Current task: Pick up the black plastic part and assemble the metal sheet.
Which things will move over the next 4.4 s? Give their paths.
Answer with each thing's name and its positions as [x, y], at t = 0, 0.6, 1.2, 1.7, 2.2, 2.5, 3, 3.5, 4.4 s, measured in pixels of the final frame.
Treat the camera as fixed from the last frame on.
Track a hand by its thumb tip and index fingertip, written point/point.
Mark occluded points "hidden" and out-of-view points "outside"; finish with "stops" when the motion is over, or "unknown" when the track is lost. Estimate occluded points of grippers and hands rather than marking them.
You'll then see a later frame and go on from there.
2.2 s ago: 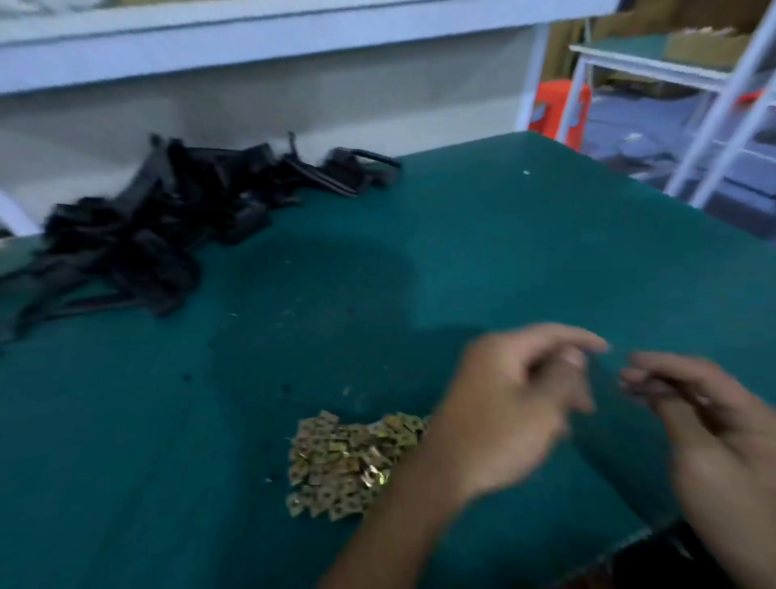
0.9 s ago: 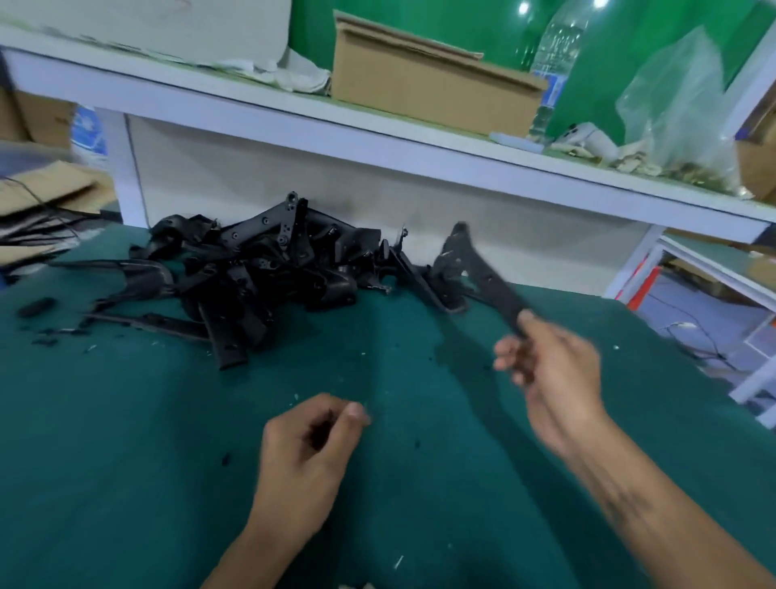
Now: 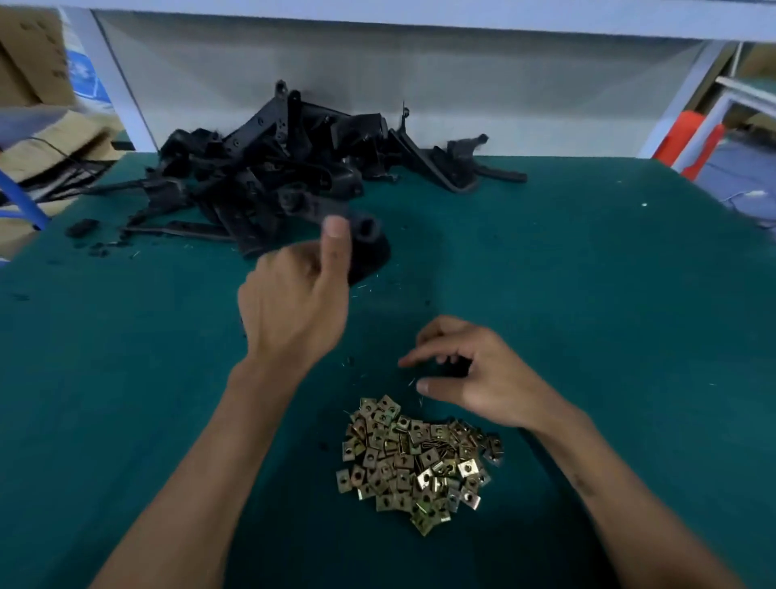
black plastic bracket: [346, 233] [371, 293] [370, 289] [376, 283] [383, 287] [386, 290] [387, 293] [392, 296] [390, 301]
brass metal clip: hidden hidden [427, 359] [447, 271] [425, 289] [431, 288] [420, 297] [423, 304] [422, 308]
left hand: [333, 212]/[311, 294] [396, 294]/[354, 311] [394, 298]/[358, 308] [402, 296]/[374, 295] [402, 299]/[368, 303] [405, 303]/[368, 309] [398, 299]/[370, 312] [402, 303]/[378, 312] [405, 309]/[379, 310]
right hand: [415, 382]/[400, 363] [396, 400]/[378, 384] [420, 373]/[430, 357] [448, 277]/[447, 265] [426, 295]/[427, 283] [431, 295]/[428, 280] [422, 298]/[423, 280] [421, 303]/[433, 288] [420, 305]/[426, 300]

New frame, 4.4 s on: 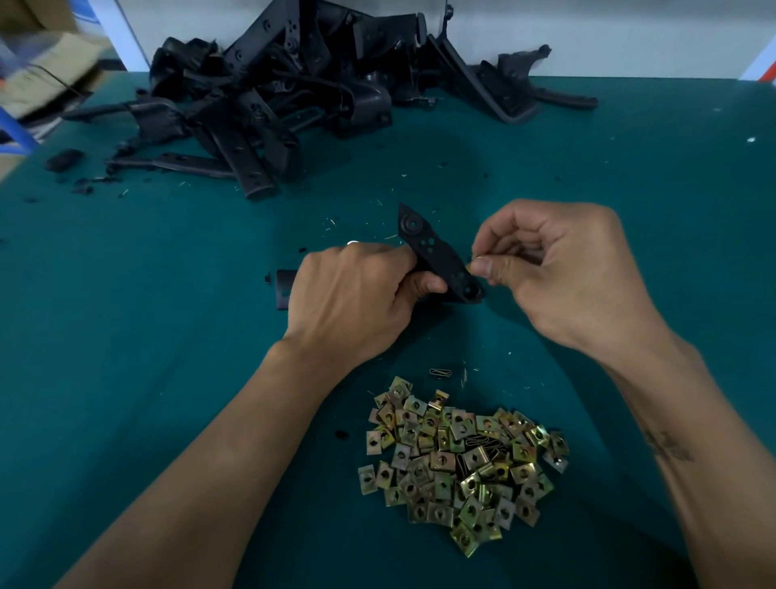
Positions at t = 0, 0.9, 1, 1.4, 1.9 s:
black plastic bracket: [434, 257] [438, 270] [441, 273] [437, 267] [440, 263]
brass metal clip: [470, 267] [472, 283] [473, 287] [467, 284] [479, 279]
right hand: [466, 263]/[477, 256] [470, 278]/[472, 277] [473, 282]/[473, 275] [460, 291]/[483, 264] [482, 276]/[454, 276]

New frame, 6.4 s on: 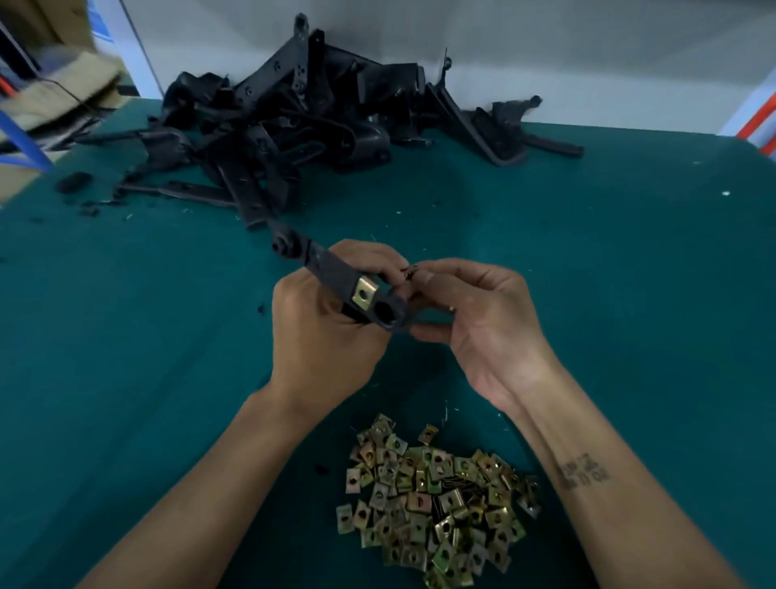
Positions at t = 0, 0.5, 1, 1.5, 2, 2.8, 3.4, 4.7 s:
black plastic bracket: [342, 282] [350, 275] [359, 267] [352, 245] [389, 275] [427, 303] [423, 309] outside
brass metal clip: [364, 291] hidden hidden hidden [404, 256] [450, 330] [445, 335] outside
brass metal clip: [409, 272] [438, 285] [441, 280] [433, 277] [494, 256] [445, 278] [432, 289] outside
right hand: [412, 276]/[406, 281] [454, 290]/[448, 294] [438, 292]/[444, 288] [443, 285]/[443, 285] [496, 271]/[489, 251] [445, 287]/[443, 271] [433, 287]/[439, 285] outside

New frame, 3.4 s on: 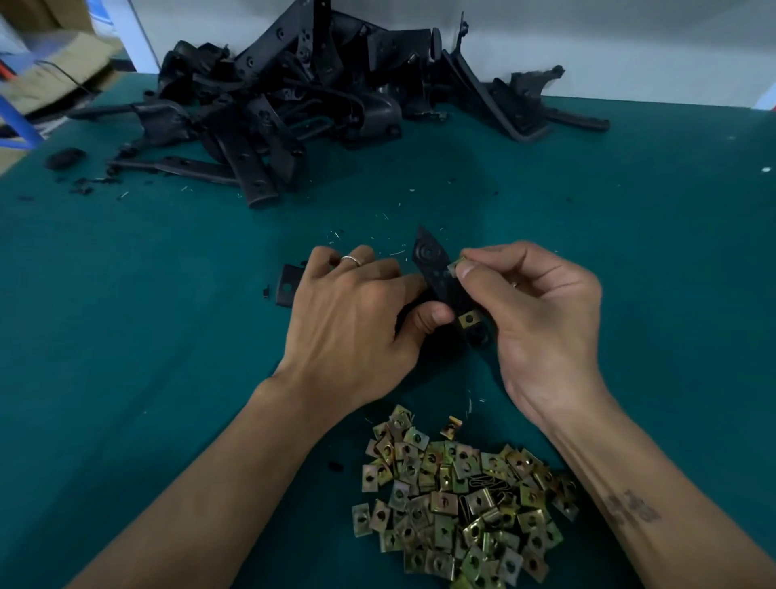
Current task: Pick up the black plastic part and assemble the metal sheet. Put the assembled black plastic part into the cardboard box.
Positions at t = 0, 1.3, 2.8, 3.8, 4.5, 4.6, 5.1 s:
black plastic bracket: [445, 291] outside hidden hidden hidden hidden hidden
black plastic bracket: [485, 103] [485, 103] [485, 103] outside [394, 152] [392, 137] [375, 227]
brass metal clip: [469, 319] outside hidden hidden hidden hidden hidden
brass metal clip: [457, 267] outside hidden hidden hidden hidden hidden
left hand: [455, 290]/[420, 301] outside [430, 227]/[437, 259] [394, 216]/[388, 261] [441, 108]/[445, 216] [440, 72]/[479, 115] [389, 192]/[360, 272]
right hand: [457, 265]/[466, 262] outside [668, 257]/[663, 231] [606, 19]/[600, 13] [395, 283]/[361, 277] [376, 283]/[340, 269] [476, 289]/[449, 288]

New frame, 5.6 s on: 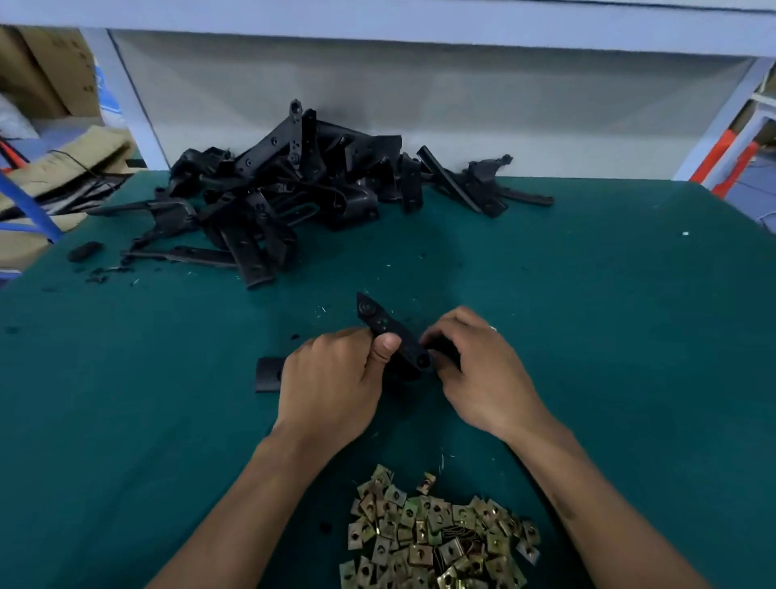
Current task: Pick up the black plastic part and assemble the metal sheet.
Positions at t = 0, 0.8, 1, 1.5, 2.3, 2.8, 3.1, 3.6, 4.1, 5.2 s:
black plastic bracket: [390, 338] [396, 339] [394, 340] [385, 340] [378, 344] [363, 343] [369, 347] [384, 351] [405, 357] [402, 358]
brass metal clip: hidden [424, 334] [420, 334] [417, 335] [406, 345] [387, 324] [393, 328] [411, 343] [431, 363] [430, 361]
brass metal clip: [427, 482] [427, 482] [427, 482] [427, 482] [427, 482] [427, 482] [419, 485] [482, 328] [424, 320] [419, 323]
left hand: [396, 333]/[352, 373] [396, 334]/[372, 357] [396, 332]/[367, 357] [389, 328]/[366, 355] [361, 333]/[357, 354] [364, 318]/[335, 360] [370, 318]/[342, 362] [390, 334]/[359, 367] [406, 339]/[383, 363] [405, 339]/[386, 351]
right hand: [428, 349]/[419, 343] [425, 337]/[433, 328] [419, 336]/[428, 332] [419, 338]/[429, 337] [434, 334]/[415, 345] [439, 485]/[420, 465] [421, 486]/[412, 485] [482, 337]/[466, 325] [428, 324]/[433, 321] [425, 327]/[429, 324]

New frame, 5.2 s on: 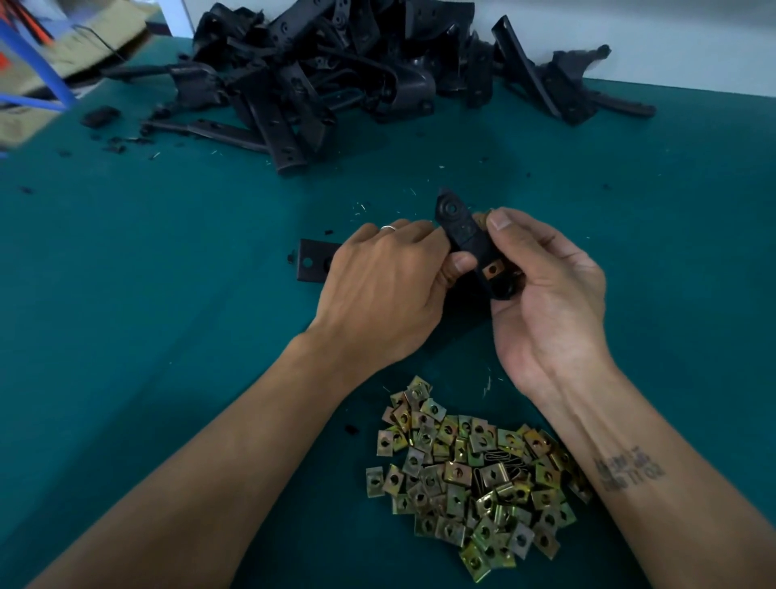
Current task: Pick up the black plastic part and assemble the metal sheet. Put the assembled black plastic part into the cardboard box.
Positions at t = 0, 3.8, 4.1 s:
left hand: [467, 237]/[435, 258] outside [354, 191]/[374, 187]
right hand: [495, 224]/[499, 223] outside [561, 176]/[546, 167]

